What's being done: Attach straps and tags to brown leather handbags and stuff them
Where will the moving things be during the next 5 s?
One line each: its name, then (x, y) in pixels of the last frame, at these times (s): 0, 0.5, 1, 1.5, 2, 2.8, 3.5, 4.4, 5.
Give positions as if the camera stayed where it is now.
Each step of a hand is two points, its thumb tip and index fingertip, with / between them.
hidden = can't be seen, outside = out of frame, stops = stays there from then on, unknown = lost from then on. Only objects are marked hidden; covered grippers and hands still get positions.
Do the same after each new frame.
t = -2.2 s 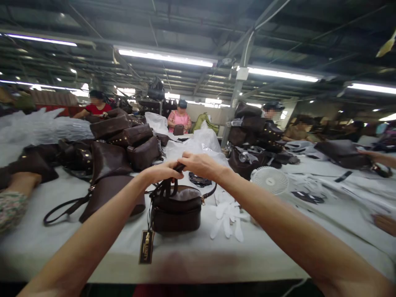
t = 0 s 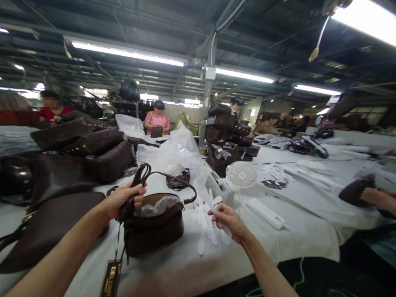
brown leather handbag with hang tag: (155, 227) (146, 233) (140, 245) (144, 243) (141, 240) (152, 238) (146, 235) (148, 239) (151, 237)
white paper tie strip: (220, 219) (176, 209) (162, 222) (161, 216) (155, 212) (153, 194) (161, 186) (159, 195) (159, 192)
left hand: (146, 187)/(145, 186) (149, 189)/(148, 187) (149, 202)/(161, 191) (149, 201)/(158, 181) (148, 205)/(146, 174) (152, 194)/(158, 192) (158, 195)/(162, 200) (156, 194)/(162, 195) (156, 198)/(162, 184)
right hand: (212, 210)/(218, 214) (172, 210)/(177, 216) (151, 203)/(153, 203) (151, 205)/(155, 204) (151, 186)/(156, 194) (148, 191)/(153, 199) (159, 190)/(163, 194) (158, 196)/(162, 200) (158, 194)/(164, 198)

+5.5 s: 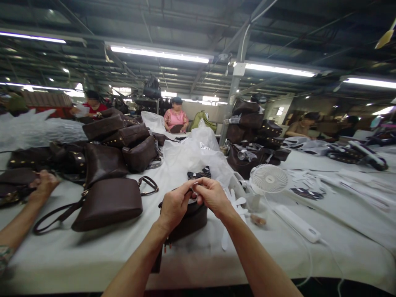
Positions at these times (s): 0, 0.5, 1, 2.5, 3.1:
white paper tie strip: (194, 190) (195, 190) (196, 199) hidden hidden
left hand: (190, 192)/(196, 181) (189, 194)/(194, 191) (192, 202)/(196, 200) (197, 191)/(198, 185) (190, 182)/(195, 172)
right hand: (192, 185)/(191, 186) (194, 183)/(195, 185) (192, 167)/(190, 171) (175, 153)/(175, 157) (188, 184)/(188, 174)

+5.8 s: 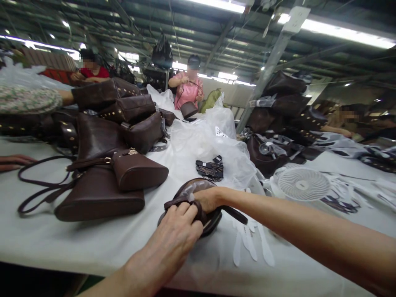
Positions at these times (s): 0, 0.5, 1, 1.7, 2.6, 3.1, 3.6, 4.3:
brown leather handbag with hang tag: (195, 210) (198, 212) (202, 212) (211, 235) (211, 233) (212, 238) (203, 237) (189, 238)
left hand: (191, 233)/(194, 234) (198, 239)/(203, 233) (198, 236)/(192, 232) (207, 211)/(207, 193) (208, 189)/(214, 177) (218, 221)/(216, 221) (210, 225)/(219, 219) (214, 222)/(213, 224)

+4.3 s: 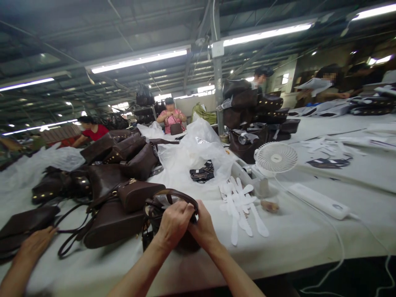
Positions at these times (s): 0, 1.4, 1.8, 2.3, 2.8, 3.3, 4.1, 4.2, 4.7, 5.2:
brown leather handbag with hang tag: (176, 227) (204, 229) (193, 227) (191, 230) (200, 226) (205, 222) (207, 224) (208, 223) (206, 223) (205, 220)
left hand: (190, 209)/(193, 212) (182, 210)/(178, 219) (183, 240)/(183, 212) (179, 229)/(182, 215) (195, 225)/(194, 211) (204, 224)/(202, 214) (211, 229)/(205, 210) (211, 227)/(205, 209) (207, 225)/(203, 207) (199, 219)/(204, 213)
right hand: (188, 216)/(186, 207) (219, 203)/(221, 202) (210, 207)/(212, 202) (190, 218)/(195, 213) (204, 217)/(199, 211) (207, 211)/(204, 214) (211, 214)/(209, 216) (209, 214)/(208, 218) (202, 214)/(204, 214) (203, 219)/(196, 219)

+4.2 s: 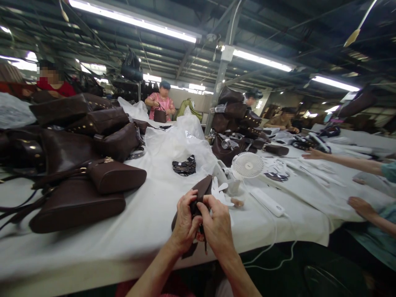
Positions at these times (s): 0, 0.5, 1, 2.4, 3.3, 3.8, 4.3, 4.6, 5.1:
brown leather handbag with hang tag: (197, 211) (196, 211) (195, 208) (198, 203) (187, 212) (193, 210) (196, 209) (197, 210) (192, 212)
left hand: (198, 215)/(196, 198) (193, 214)/(193, 197) (187, 207)/(193, 202) (193, 203)/(194, 197) (192, 209)/(188, 193) (189, 204)/(186, 192) (187, 196)/(188, 188) (183, 196)/(187, 193) (183, 201)/(183, 202)
right hand: (200, 203)/(198, 207) (194, 203)/(195, 203) (196, 207)/(188, 207) (203, 185)/(202, 192) (182, 200)/(187, 205) (187, 192)/(190, 186) (211, 198)/(203, 184) (206, 192)/(199, 183) (194, 202)/(188, 190)

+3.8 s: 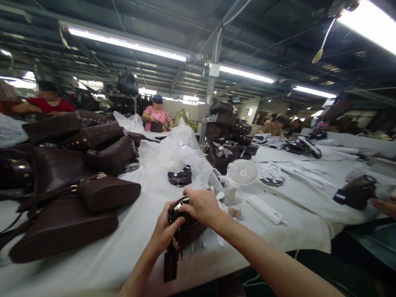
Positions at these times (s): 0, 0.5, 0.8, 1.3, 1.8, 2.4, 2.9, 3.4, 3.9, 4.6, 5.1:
left hand: (184, 218)/(181, 205) (181, 210)/(183, 202) (177, 210)/(181, 207) (177, 215)/(177, 216) (170, 214)/(166, 222) (172, 217)/(171, 215) (169, 214)/(170, 210) (181, 219)/(177, 204) (175, 214)/(172, 205) (170, 204)/(170, 205) (85, 186)/(84, 197)
right hand: (181, 206)/(184, 199) (206, 210)/(198, 196) (201, 204)/(194, 195) (189, 215)/(182, 204) (188, 215)/(182, 203) (178, 210)/(172, 208) (175, 210)/(169, 208) (179, 212)/(179, 192) (200, 224)/(192, 204) unknown

